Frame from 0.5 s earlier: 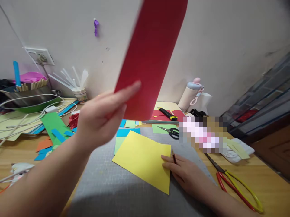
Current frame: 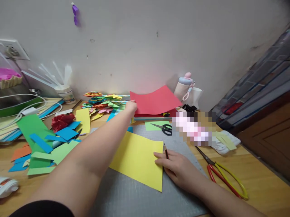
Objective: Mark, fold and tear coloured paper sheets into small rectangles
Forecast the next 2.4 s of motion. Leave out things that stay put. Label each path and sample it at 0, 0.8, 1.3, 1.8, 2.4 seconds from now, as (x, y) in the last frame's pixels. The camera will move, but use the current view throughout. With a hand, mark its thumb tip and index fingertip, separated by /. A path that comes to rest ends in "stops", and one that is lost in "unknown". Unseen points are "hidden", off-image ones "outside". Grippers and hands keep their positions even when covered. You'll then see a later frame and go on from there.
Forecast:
large red paper sheet: (145, 94) (151, 109) stops
yellow paper sheet: (139, 159) (132, 194) (153, 195) stops
red pencil: (166, 153) (175, 167) (200, 185) (199, 183) (199, 182)
stacked blue and green paper rectangles: (118, 143) (118, 143) (116, 148) (120, 146) (125, 141)
right hand: (165, 164)/(156, 166) (169, 184)/(161, 189) (188, 203)/(183, 201) (186, 200)/(182, 199) (186, 199)/(181, 199)

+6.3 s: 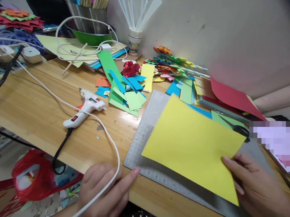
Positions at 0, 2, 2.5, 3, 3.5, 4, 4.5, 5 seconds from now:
yellow paper sheet: (195, 148) (171, 155) (176, 155) (176, 156) (174, 155) (171, 155) (169, 153) (168, 153)
red pencil: hidden hidden (226, 163) (227, 161) (204, 137) (156, 99) (155, 119) (155, 122)
left hand: (123, 181)/(136, 170) (131, 171)/(135, 164) (137, 167)/(136, 172) (145, 156)/(146, 147) (143, 157)/(146, 147) (142, 158)/(147, 145) stops

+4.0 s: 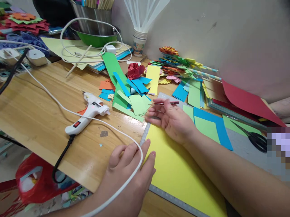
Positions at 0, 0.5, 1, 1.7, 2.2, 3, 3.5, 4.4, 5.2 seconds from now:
yellow paper sheet: (181, 168) (180, 166) (179, 166) (179, 166) (180, 168) (181, 161) (183, 163) stops
red pencil: (165, 104) (163, 126) (163, 129) (164, 128) (163, 128) (227, 209) (227, 208) (226, 209) (225, 205)
left hand: (149, 169)/(154, 154) (151, 167)/(154, 153) (150, 168)/(154, 154) (150, 170)/(153, 154) (150, 169)/(154, 154) (157, 174)/(155, 152) (152, 169)/(156, 152) (151, 168)/(156, 153) (155, 174)/(156, 153)
right hand: (164, 98)/(155, 102) (151, 130)/(152, 131) (154, 133)/(154, 135) (154, 132)/(154, 135) (156, 130)/(155, 134) (212, 210)/(214, 209) (212, 209)/(214, 212) (213, 212)/(214, 213) (213, 208)/(211, 206)

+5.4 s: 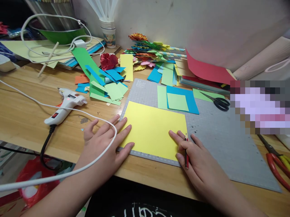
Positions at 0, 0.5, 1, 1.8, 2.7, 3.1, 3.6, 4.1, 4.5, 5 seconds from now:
yellow paper sheet: (153, 131) (153, 131) (154, 130) (154, 130) (150, 133) (147, 130) (146, 131) (145, 131) (150, 130) (154, 128)
red pencil: (186, 152) (187, 153) (188, 154) (188, 155) (132, 102) (133, 107) (132, 108) (132, 108) (146, 97) (179, 150)
left hand: (130, 143)/(131, 127) (131, 143)/(131, 127) (130, 143)/(131, 127) (130, 141)/(131, 128) (127, 136)/(131, 127) (129, 136)/(130, 126) (128, 137)/(129, 126) (128, 136)/(129, 126) (135, 137)/(131, 128) (146, 144)/(131, 130)
right hand: (178, 156)/(176, 155) (179, 157)/(178, 158) (179, 157)/(179, 159) (179, 160)/(179, 162) (125, 107)/(124, 108) (127, 111)/(128, 113) (126, 112)/(127, 114) (126, 112)/(127, 114) (138, 99)/(141, 102) (168, 151)/(166, 152)

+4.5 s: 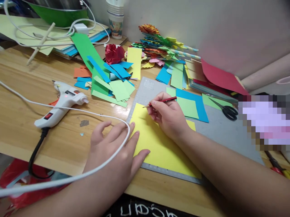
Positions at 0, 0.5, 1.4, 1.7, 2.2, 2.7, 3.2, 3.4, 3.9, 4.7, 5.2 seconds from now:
yellow paper sheet: (163, 140) (166, 137) (165, 137) (165, 136) (165, 137) (166, 137) (164, 140) (165, 141) (166, 140) (170, 142) (209, 151)
red pencil: (162, 102) (198, 168) (182, 172) (182, 173) (183, 171) (182, 171) (232, 165) (253, 145) (245, 145) (234, 144) outside
left hand: (146, 147)/(139, 135) (157, 155)/(139, 137) (150, 153)/(140, 138) (150, 153)/(140, 138) (150, 153)/(140, 139) (150, 153)/(140, 140) (134, 148)/(137, 132) (135, 148)/(136, 129) (137, 149)/(134, 133) (136, 148)/(133, 128) (163, 137)/(154, 121)
right hand: (151, 103)/(155, 107) (184, 167)/(183, 168) (167, 168)/(170, 174) (166, 167)/(169, 175) (168, 166)/(171, 174) (166, 167)/(170, 174) (212, 149)/(206, 143) (232, 137)/(243, 132) (228, 135)/(231, 122) (209, 141)/(216, 138) (262, 164)/(270, 164)

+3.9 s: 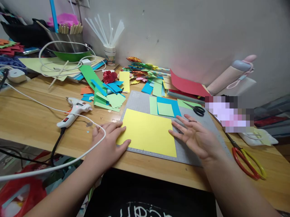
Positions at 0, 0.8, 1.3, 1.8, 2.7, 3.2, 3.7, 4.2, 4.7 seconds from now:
yellow paper sheet: (148, 131) (149, 131) (170, 131) (170, 138) (170, 128) (170, 129) (168, 130) stops
red pencil: (191, 125) (187, 126) (224, 137) (215, 159) (155, 151) (155, 154) stops
left hand: (128, 139)/(126, 129) (127, 137)/(124, 124) (139, 122)/(136, 116) (141, 139)/(147, 139) (146, 128)/(143, 129) (145, 130)/(142, 129) (143, 127)/(143, 127) stops
right hand: (184, 122)/(187, 114) (173, 127)/(180, 126) (201, 135)/(210, 137) (204, 157)/(201, 156) (155, 152)/(144, 149) (156, 155)/(142, 152) (156, 158)/(144, 157) (154, 156)/(147, 158) (154, 156)/(146, 158)

